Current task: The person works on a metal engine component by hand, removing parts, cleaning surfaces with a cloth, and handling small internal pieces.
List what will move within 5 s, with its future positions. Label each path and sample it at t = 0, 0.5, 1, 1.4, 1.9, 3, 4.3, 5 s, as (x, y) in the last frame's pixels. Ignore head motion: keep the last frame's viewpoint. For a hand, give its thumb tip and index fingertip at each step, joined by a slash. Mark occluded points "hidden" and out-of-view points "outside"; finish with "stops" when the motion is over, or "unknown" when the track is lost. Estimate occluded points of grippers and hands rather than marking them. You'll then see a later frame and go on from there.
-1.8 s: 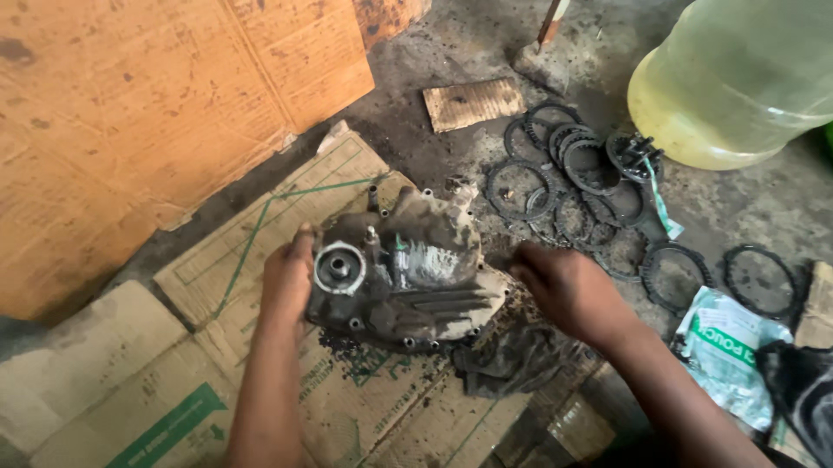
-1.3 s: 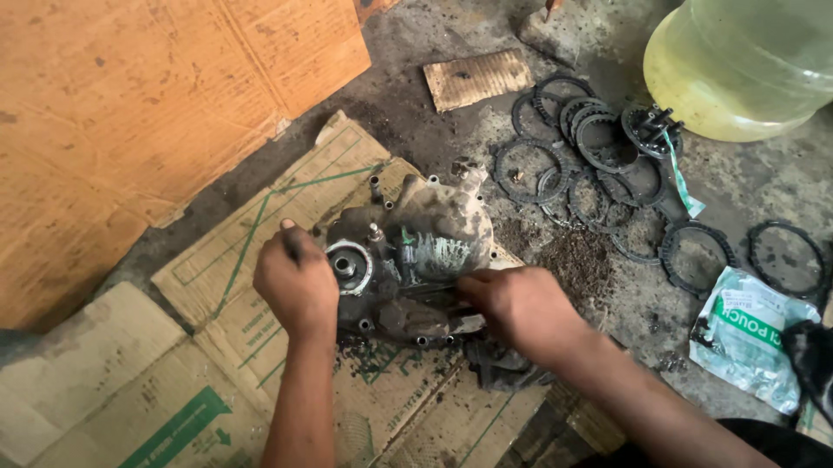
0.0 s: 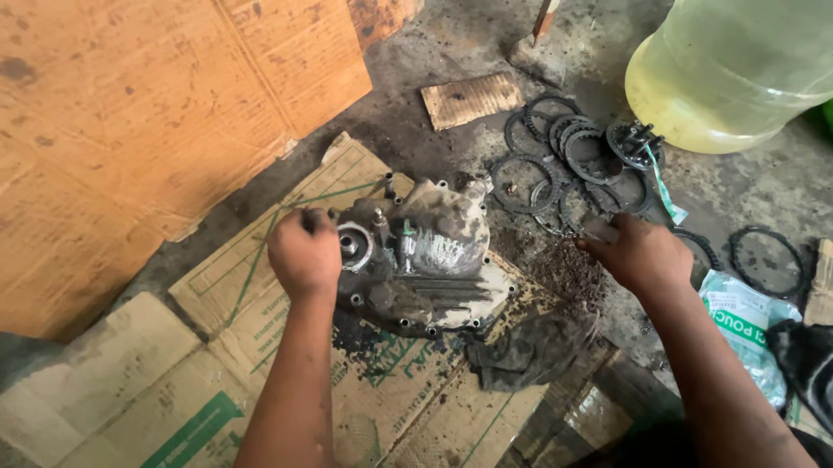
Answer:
small flat metal scraper blade: (599, 231) (439, 289) (433, 289) (457, 294) (443, 297) (471, 345) (460, 259) (438, 298)
right hand: (578, 243)/(612, 230) (456, 298)/(440, 279) (444, 282)/(437, 287) (479, 300)/(463, 290) (449, 286)/(452, 290) (465, 323)/(474, 329) (470, 265)/(466, 281) (453, 291)/(452, 291)

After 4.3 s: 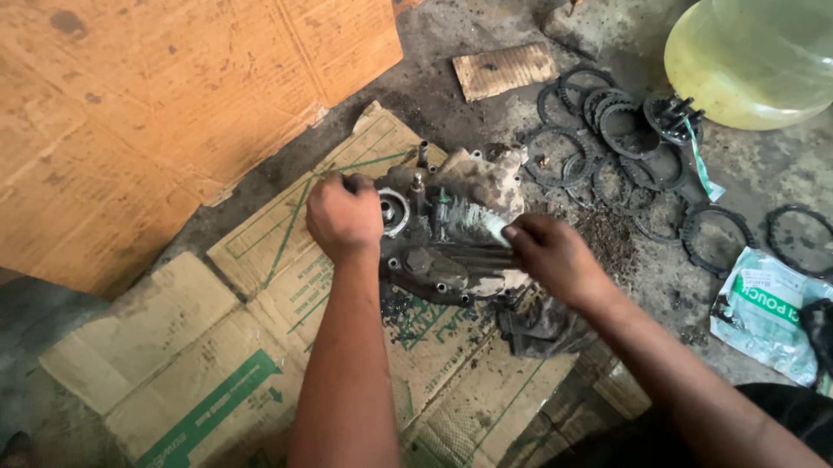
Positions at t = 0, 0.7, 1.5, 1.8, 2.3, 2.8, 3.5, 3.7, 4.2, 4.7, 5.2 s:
small flat metal scraper blade: (497, 229) (473, 267) (483, 270) (484, 287) (497, 268) (484, 269) (470, 260) (484, 240) (490, 265) (479, 269) (484, 269)
right hand: (508, 234)/(502, 251) (489, 260)/(487, 261) (505, 275)/(504, 271) (500, 290)/(508, 291) (501, 267)/(520, 273) (494, 265)/(495, 262) (499, 260)/(484, 261) (499, 239)/(491, 240) (489, 270)/(502, 262) (491, 267)/(491, 260) (498, 270)/(497, 260)

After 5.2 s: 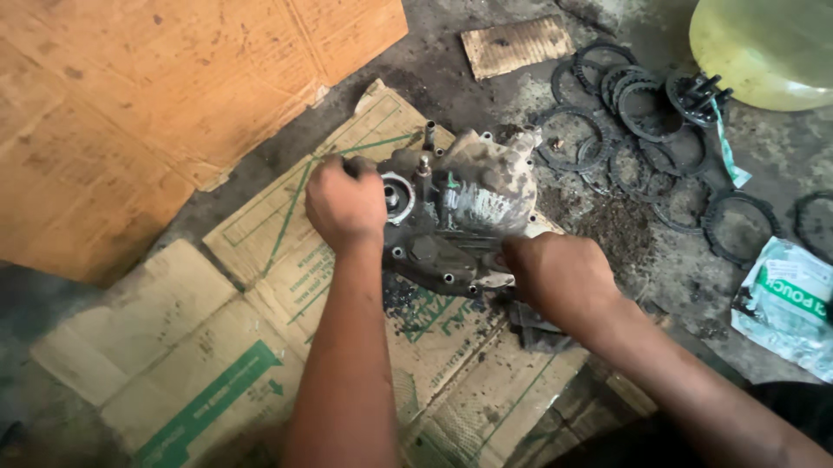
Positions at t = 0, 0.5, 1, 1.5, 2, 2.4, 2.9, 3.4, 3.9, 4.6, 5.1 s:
small flat metal scraper blade: (495, 260) (493, 259) (491, 256) (496, 276) (503, 253) (509, 232) (487, 257) (482, 232) (478, 231) (472, 242) (473, 242)
left hand: (362, 160)/(346, 164) (364, 158)/(352, 166) (364, 157)/(353, 166) (361, 156)/(354, 169) (365, 158)/(354, 169) (351, 154)/(350, 165) (399, 238)/(344, 240) (410, 237)/(347, 239) (335, 232)/(339, 225) (253, 216)/(339, 157) (383, 218)/(349, 183)
right hand: (509, 261)/(508, 251) (506, 260)/(507, 252) (517, 262)/(485, 242) (515, 294)/(489, 266) (518, 259)/(501, 243) (523, 247)/(514, 231) (512, 264)/(493, 250) (504, 235)/(490, 225) (496, 235)/(483, 223) (494, 252)/(485, 234) (496, 254)/(489, 247)

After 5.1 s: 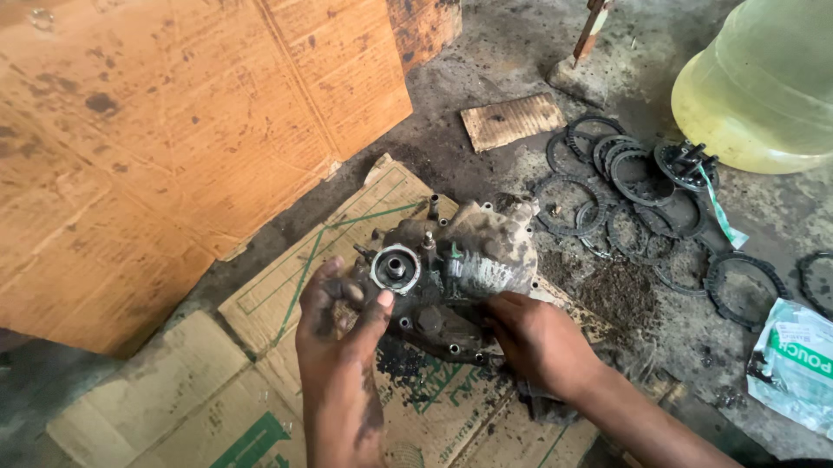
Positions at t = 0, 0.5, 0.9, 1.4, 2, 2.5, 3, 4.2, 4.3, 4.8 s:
small flat metal scraper blade: (471, 312) (470, 312) (474, 309) (481, 289) (479, 282) (483, 274) (488, 289) (515, 309) (496, 307) (505, 306)
left hand: (383, 300)/(351, 265) (440, 365)/(413, 323) (445, 367)/(410, 329) (449, 356)/(404, 323) (508, 335)/(387, 273) (488, 337)/(383, 270) (489, 332)/(379, 264) (395, 266)/(354, 269) stops
right hand: (493, 324)/(487, 316) (494, 328)/(483, 310) (494, 323)/(486, 309) (503, 297)/(489, 285) (500, 303)/(488, 277) (492, 292)/(493, 279) (498, 291)/(493, 282) (531, 307)/(519, 306) (514, 307)/(505, 306) (519, 299)/(513, 302)

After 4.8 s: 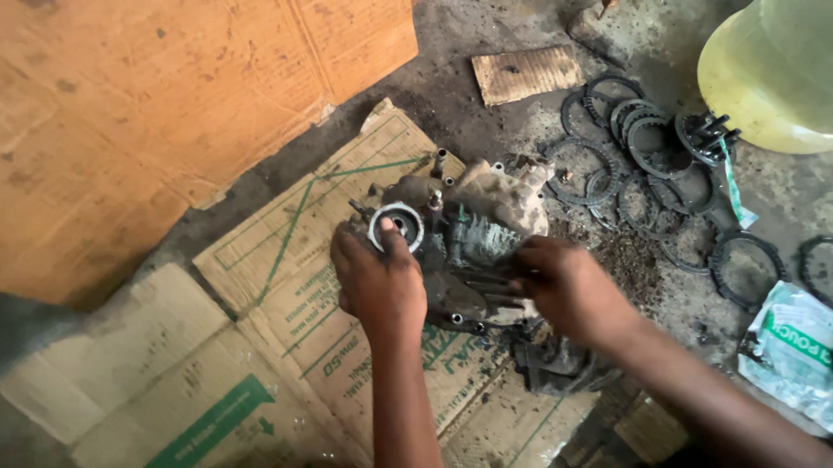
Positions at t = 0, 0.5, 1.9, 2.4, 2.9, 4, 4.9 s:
small flat metal scraper blade: (501, 273) (539, 271) (539, 268) (496, 272) (501, 271) (553, 271) (543, 271)
right hand: (518, 266)/(510, 268) (556, 265)/(543, 270) (566, 273)/(544, 268) (547, 288)/(515, 277) (551, 279)/(520, 267) (569, 280)/(557, 269) (553, 284)/(558, 277)

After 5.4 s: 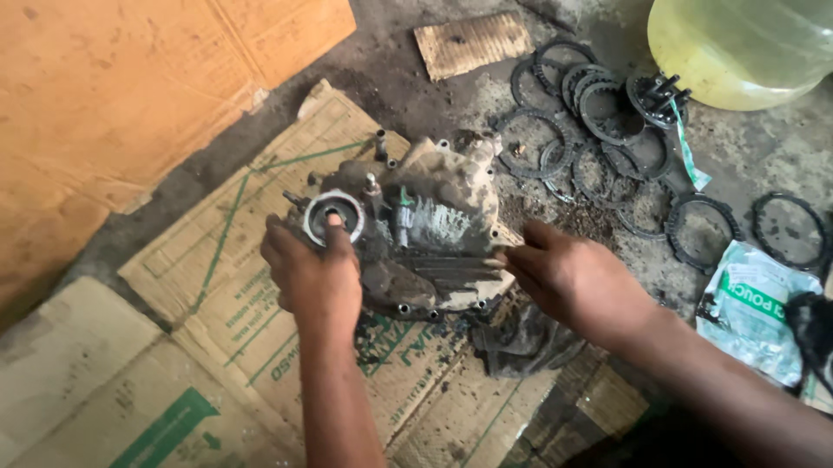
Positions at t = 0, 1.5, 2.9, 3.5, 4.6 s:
small flat metal scraper blade: (496, 261) (500, 264) (502, 256) (461, 248) (538, 253)
left hand: (340, 218)/(267, 217) (388, 180)/(283, 172) (383, 167)/(281, 151) stops
right hand: (510, 271)/(509, 258) (517, 281)/(512, 269) (515, 277)/(503, 257) (472, 272)/(463, 260) (526, 259)/(527, 247)

